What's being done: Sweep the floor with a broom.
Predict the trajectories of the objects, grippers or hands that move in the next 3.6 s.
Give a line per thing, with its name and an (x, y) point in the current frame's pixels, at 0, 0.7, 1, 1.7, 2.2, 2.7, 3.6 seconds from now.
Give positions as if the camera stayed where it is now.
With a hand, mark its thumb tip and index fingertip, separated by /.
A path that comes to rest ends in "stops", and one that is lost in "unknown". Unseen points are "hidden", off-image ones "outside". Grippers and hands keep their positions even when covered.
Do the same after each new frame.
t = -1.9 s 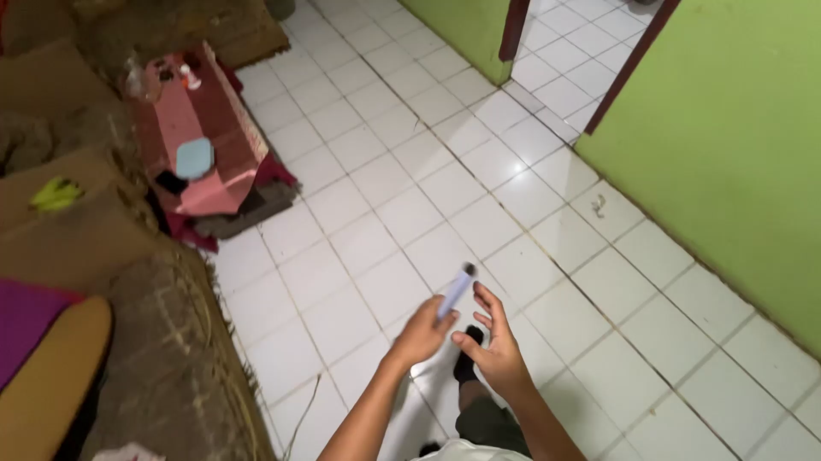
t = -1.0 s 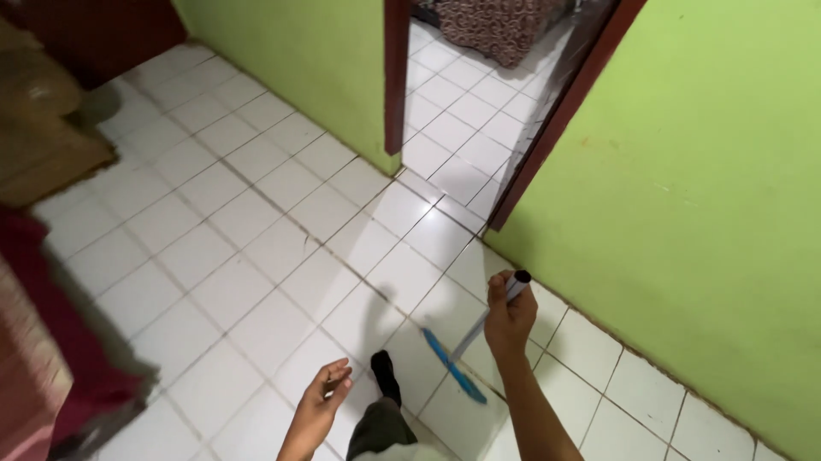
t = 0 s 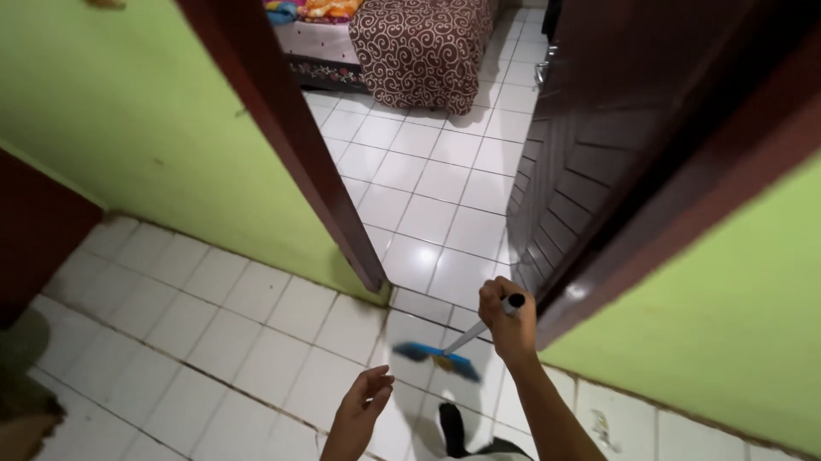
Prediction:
blue broom with long grey handle: (468, 336) (425, 85) (424, 64) outside outside (337, 31) (242, 44)
left hand: (388, 390)/(387, 370) (423, 155)/(426, 148) (428, 96)/(434, 89) (398, 10)/(389, 9) (363, 4)/outside (291, 3)/(287, 8) outside/(213, 3)
right hand: (484, 284)/(498, 310) (436, 58)/(443, 81) (418, 16)/(424, 36) outside outside (354, 24)/(359, 30) (269, 38)/(270, 42)

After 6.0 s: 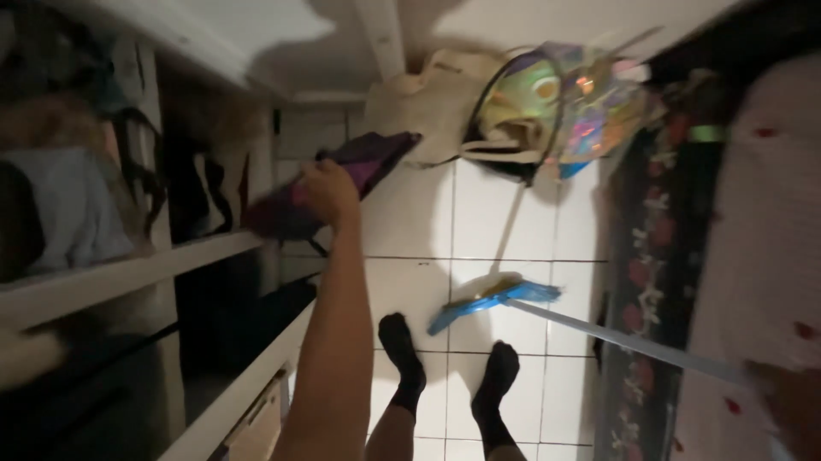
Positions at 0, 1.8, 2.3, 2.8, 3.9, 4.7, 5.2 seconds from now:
blue broom with long grey handle: (609, 337) (419, 302) (458, 352) (484, 380) (502, 360) outside (699, 450)
purple and red patterned backpack: (327, 186) hidden (451, 101) (425, 102) (277, 127) (344, 216) (344, 216)
right hand: (792, 383)/(785, 375) (451, 346)/(438, 300) (502, 408)/(483, 356) (547, 457)/(531, 408) outside/(558, 436) outside outside

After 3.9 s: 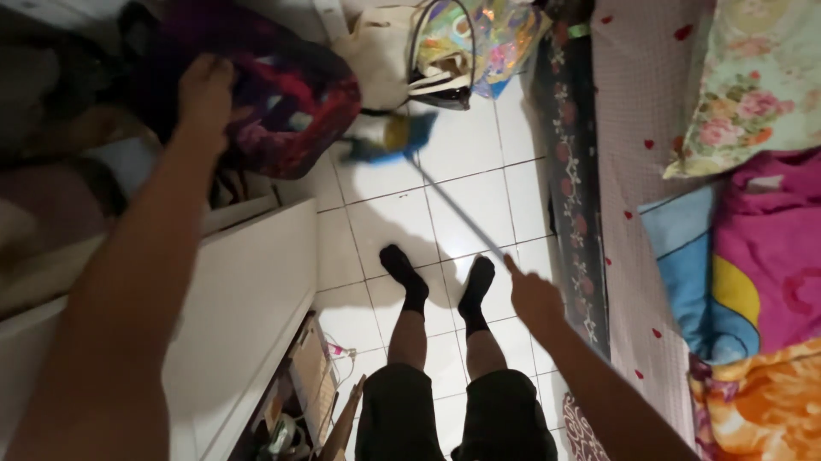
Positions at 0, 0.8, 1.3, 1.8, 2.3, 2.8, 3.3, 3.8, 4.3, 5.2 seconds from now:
blue broom with long grey handle: (468, 222) (552, 290) (598, 232) (561, 336) (536, 209) (590, 377) (524, 331) (453, 364) (503, 415) outside
purple and red patterned backpack: (257, 96) (326, 159) stops
left hand: (230, 72)/(233, 67) (388, 305)/(396, 263) (433, 438)/(404, 401) outside outside outside outside outside outside outside
right hand: (522, 287)/(514, 257) (596, 348)/(593, 325) (650, 317)/(654, 289) (602, 419)/(597, 395) (525, 263)/(532, 253) (644, 457)/(640, 430) (570, 381)/(568, 372) (516, 416)/(507, 388) outside/(578, 438) outside

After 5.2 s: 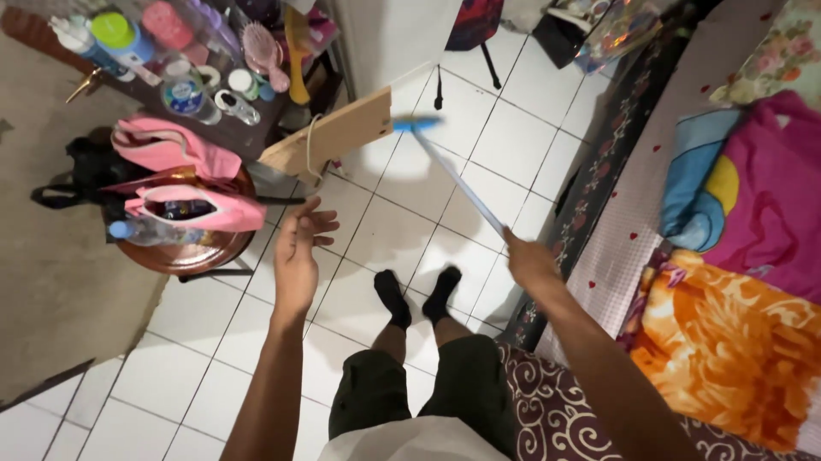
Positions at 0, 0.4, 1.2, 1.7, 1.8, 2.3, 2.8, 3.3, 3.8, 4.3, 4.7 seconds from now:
blue broom with long grey handle: (459, 183) (442, 228) (513, 288) (468, 248) (463, 247) (450, 251) (425, 259) (420, 276) (421, 284) (437, 291) (478, 304)
small pink tube: (336, 168) (336, 168) (336, 168) (336, 168) (336, 168) (350, 201) (291, 202) (169, 92) (195, 88) hidden hidden
left hand: (302, 218)/(317, 199) (306, 279)/(319, 255) (338, 316)/(332, 306) (340, 239)/(338, 233) (339, 222)/(337, 213) (348, 218)/(345, 212) (330, 225)/(322, 211) (200, 98)/(172, 80) (214, 94)/(195, 80) (232, 114)/(227, 93) (305, 204)/(312, 196)
right hand: (514, 253)/(506, 226) (496, 287)/(486, 265) (574, 339)/(565, 318) (489, 276)/(493, 253) (482, 282)/(487, 266) (456, 295)/(466, 277) (418, 248)/(419, 249) (414, 264)/(414, 265) (410, 266)/(408, 268) (426, 266)/(418, 272) (471, 316)/(471, 315)

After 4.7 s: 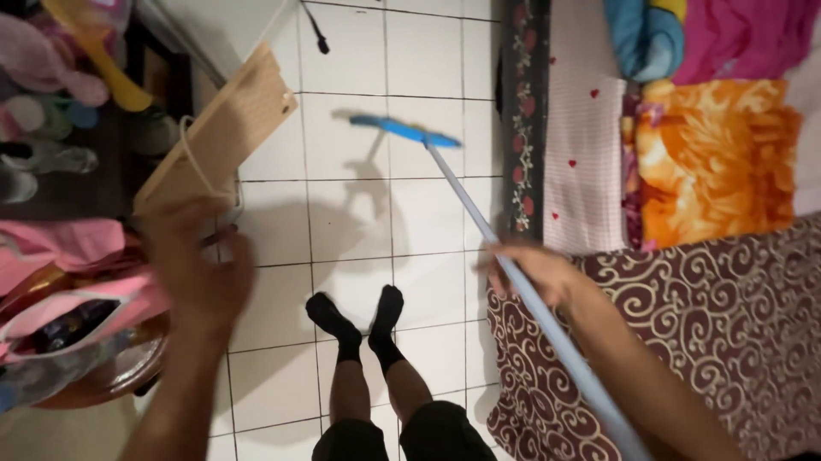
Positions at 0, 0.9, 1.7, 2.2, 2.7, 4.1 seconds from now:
blue broom with long grey handle: (488, 233) (489, 272) (427, 322) (362, 314) (414, 351) (491, 396)
left hand: (218, 225)/(219, 208) (343, 229)/(337, 203) (214, 205)/(218, 173) (174, 195)/(191, 160) (260, 211)/(276, 179) outside/(392, 456)
right hand: (490, 251)/(485, 249) (554, 352)/(546, 333) (486, 390)/(483, 369) (415, 409)/(412, 395) outside outside

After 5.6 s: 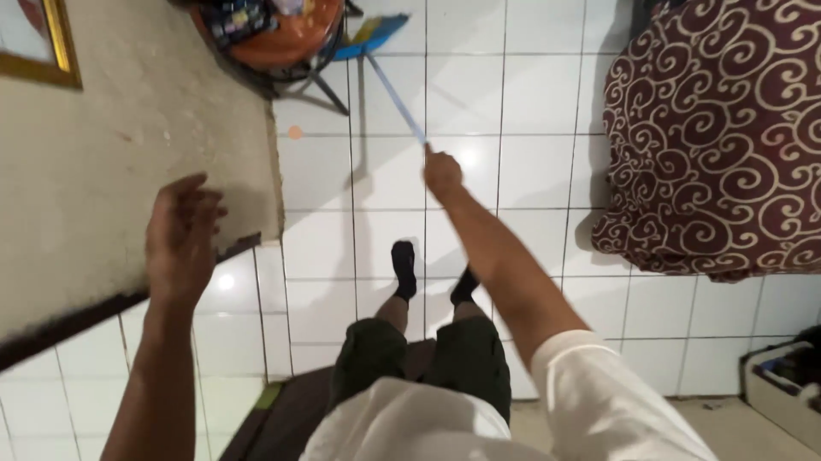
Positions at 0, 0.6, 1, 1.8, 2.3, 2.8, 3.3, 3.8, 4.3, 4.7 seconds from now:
blue broom with long grey handle: (398, 102) (447, 179) (320, 175) (349, 202) (375, 225) (588, 340) outside outside outside outside
left hand: (210, 199)/(203, 177) (153, 172)/(154, 148) (79, 237)/(77, 211) (62, 287)/(60, 260) (143, 306)/(139, 280) (612, 310)/(616, 282) outside outside outside outside
right hand: (437, 162)/(434, 144) (534, 242)/(530, 222) (420, 224)/(400, 198) (419, 230)/(413, 214) (436, 267)/(431, 248) (646, 456)/(645, 436) outside outside outside outside

